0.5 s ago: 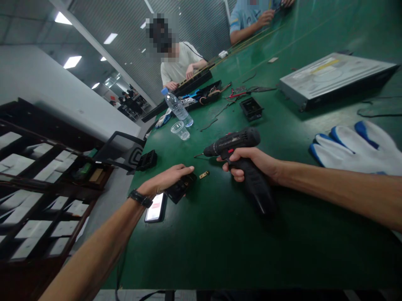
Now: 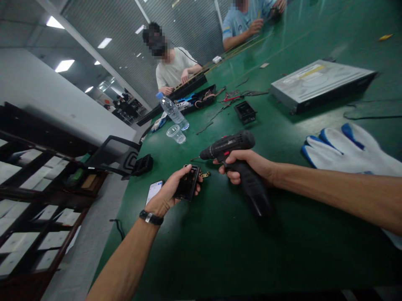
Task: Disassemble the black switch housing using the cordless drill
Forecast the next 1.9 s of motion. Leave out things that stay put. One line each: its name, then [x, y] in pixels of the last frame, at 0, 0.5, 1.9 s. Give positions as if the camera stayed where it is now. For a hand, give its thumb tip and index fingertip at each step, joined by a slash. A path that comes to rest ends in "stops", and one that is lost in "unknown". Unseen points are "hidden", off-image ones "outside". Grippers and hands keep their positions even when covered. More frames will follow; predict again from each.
black cordless drill: [239, 157] [240, 154] [230, 184]
right hand: [226, 162]/[219, 163] [225, 158]/[225, 166] [212, 216]/[226, 220]

